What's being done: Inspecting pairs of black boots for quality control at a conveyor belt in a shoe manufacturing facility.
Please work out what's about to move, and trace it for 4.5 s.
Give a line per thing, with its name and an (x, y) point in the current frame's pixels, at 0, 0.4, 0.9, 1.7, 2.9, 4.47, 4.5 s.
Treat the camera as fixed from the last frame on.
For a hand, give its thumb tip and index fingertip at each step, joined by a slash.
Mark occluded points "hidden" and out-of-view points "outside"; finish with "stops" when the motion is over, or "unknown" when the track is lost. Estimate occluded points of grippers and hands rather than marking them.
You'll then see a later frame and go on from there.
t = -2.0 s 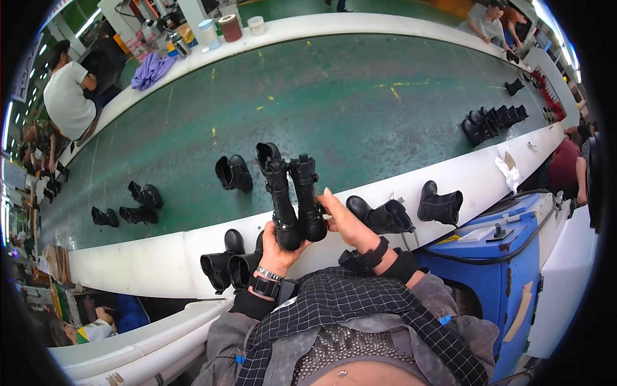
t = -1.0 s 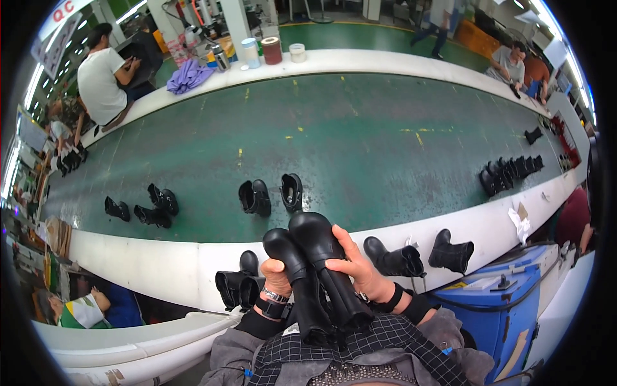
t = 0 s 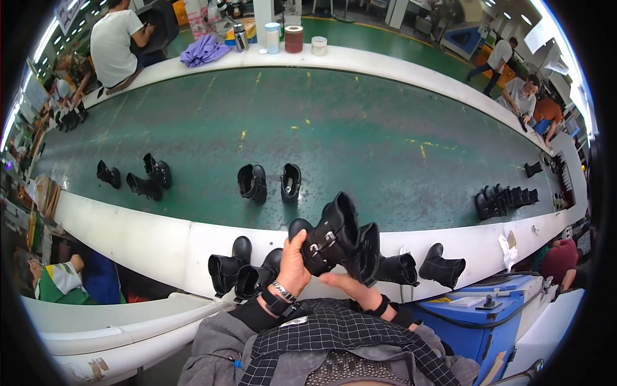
black buckled boot: (326, 239) (356, 189) (355, 190) (335, 202) stops
black buckled boot: (365, 253) (389, 189) (385, 196) (371, 197) stops
black buckled boot: (253, 182) (253, 182) (253, 182) (253, 182) (290, 197) (270, 267) (270, 266)
black buckled boot: (290, 181) (290, 181) (290, 181) (275, 178) (308, 178) (334, 272) (337, 272)
left hand: (301, 229)/(309, 228) (321, 223)/(325, 216) (316, 246)/(327, 246) (292, 270)/(301, 266) (288, 273)/(295, 265) (297, 252)/(320, 244) (297, 248)/(322, 242)
right hand: (322, 273)/(339, 232) (373, 187)/(376, 180) (355, 201)/(365, 197) (258, 202)/(257, 186) (314, 200)/(318, 203) (353, 266)/(334, 247) (355, 265)/(335, 248)

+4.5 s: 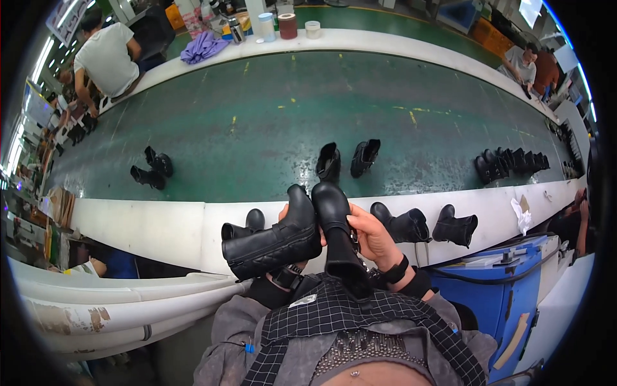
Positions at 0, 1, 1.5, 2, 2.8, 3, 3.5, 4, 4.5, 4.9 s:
black buckled boot: (276, 241) (269, 217) (278, 221) (282, 217) (311, 177) (316, 177) (316, 177) (319, 177) (340, 204) (329, 244)
black buckled boot: (339, 236) (398, 184) (405, 202) (406, 198) (372, 175) (372, 175) (370, 176) (367, 175) (370, 208) (361, 240)
left hand: (293, 208)/(318, 201) (284, 199)/(310, 202) (299, 198)/(325, 213) (296, 202)/(322, 208) (288, 197)/(301, 189) (292, 196)/(307, 191) (295, 196)/(310, 191) (297, 195)/(311, 188) (322, 210)/(328, 209) (333, 244)/(318, 217)
right hand: (350, 217)/(331, 204) (390, 190)/(356, 189) (387, 200)/(351, 209) (391, 197)/(356, 205) (377, 204)/(368, 198) (375, 204)/(366, 199) (372, 206)/(364, 200) (370, 206)/(363, 198) (378, 219)/(359, 217) (367, 259)/(376, 233)

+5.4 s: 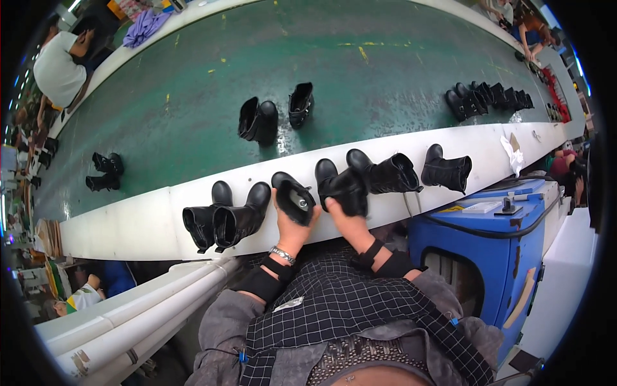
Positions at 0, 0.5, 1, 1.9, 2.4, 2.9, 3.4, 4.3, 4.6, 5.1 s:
black buckled boot: (293, 198) (256, 204) (262, 212) (268, 202) (272, 191) (271, 186) (275, 175) (300, 184) (306, 189) (325, 112)
black buckled boot: (341, 189) (369, 183) (371, 188) (371, 181) (372, 172) (371, 169) (371, 174) (323, 176) (326, 180) (345, 101)
left hand: (318, 208)/(288, 186) (274, 231)/(250, 179) (281, 242)/(256, 184) (283, 235)/(256, 178) (286, 222)/(266, 173) (251, 215)/(268, 173) (238, 207)/(270, 170) (324, 224)/(307, 187) (311, 229)/(308, 201) (235, 241)/(217, 227)
right hand: (332, 200)/(336, 188) (385, 194)/(356, 178) (388, 199)/(356, 178) (385, 191)/(354, 174) (379, 186)/(351, 174) (389, 179)/(361, 165) (381, 185)/(359, 164) (316, 216)/(325, 187) (338, 187)/(339, 179) (339, 113)/(341, 107)

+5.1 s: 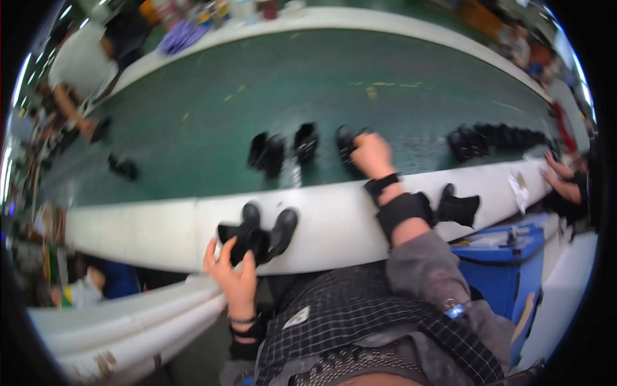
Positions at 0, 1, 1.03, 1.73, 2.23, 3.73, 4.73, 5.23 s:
black buckled boot: (346, 146) (329, 149) stops
black buckled boot: (365, 137) (356, 151) stops
black buckled boot: (238, 233) (281, 224) (284, 222) (277, 229) (275, 230) (270, 267) (283, 254) (290, 250)
black buckled boot: (273, 237) (283, 245) (285, 243) (279, 251) (279, 249) (355, 230) (336, 236) (326, 237)
left hand: (248, 256)/(233, 241) (251, 257)/(254, 247) (252, 257)/(256, 247) (227, 252)/(239, 243) (227, 251)/(240, 246) (217, 297)/(227, 277) (293, 265)/(282, 260) (292, 263)/(286, 256)
right hand: (359, 148)/(361, 142) (333, 228)/(325, 223) (333, 229)/(322, 224) (331, 247)/(312, 224) (330, 246)/(311, 226) (345, 212)/(324, 225) (350, 221)/(331, 225) (346, 221)/(332, 222)

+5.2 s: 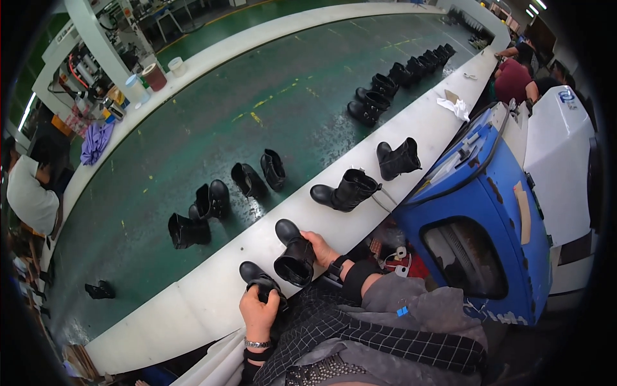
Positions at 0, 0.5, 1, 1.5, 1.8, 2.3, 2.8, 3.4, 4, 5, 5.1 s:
black buckled boot: (261, 283) (260, 281) (250, 277) (246, 287) (246, 277) stops
black buckled boot: (295, 253) (296, 251) (295, 259) (297, 256) (306, 269) (279, 330) (282, 337) (266, 294) (246, 283) (262, 317) (264, 321)
black buckled boot: (397, 159) (397, 159) (397, 159) (397, 159) (397, 159) (397, 159) (397, 159) (406, 151) (312, 215) (301, 223) (302, 223)
left hand: (273, 292)/(266, 289) (268, 291)/(266, 288) (255, 297)/(248, 290) (265, 299)/(235, 302) (322, 301)/(287, 304) (310, 326)/(264, 313) (311, 351)/(287, 317) (290, 308)/(264, 275) (267, 287)/(251, 256) (297, 319)/(256, 289) (302, 327)/(259, 294)
right hand: (302, 230)/(292, 238) (300, 229)/(292, 239) (293, 233)/(289, 245) (291, 233)/(286, 248) (293, 244)/(290, 261) (297, 297)/(277, 299) (375, 191)/(392, 188) (407, 158)/(395, 152) (322, 227)/(298, 232) (326, 221)/(288, 227) (328, 217)/(288, 228)

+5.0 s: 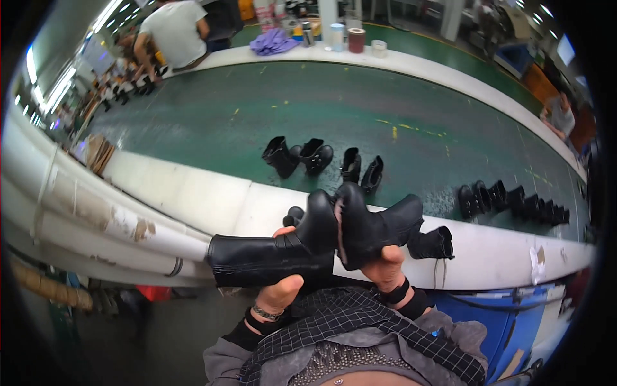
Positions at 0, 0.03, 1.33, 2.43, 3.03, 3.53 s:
black buckled boot: (280, 253) (277, 256) (190, 363) outside hidden hidden
black buckled boot: (374, 225) (375, 226) (179, 314) (101, 382) hidden hidden
left hand: (300, 279)/(298, 233) (297, 287)/(296, 237) (187, 358)/(190, 347) outside unknown
right hand: (392, 239)/(363, 220) (397, 238)/(362, 220) (194, 323)/(185, 309) (103, 382)/(103, 381) unknown

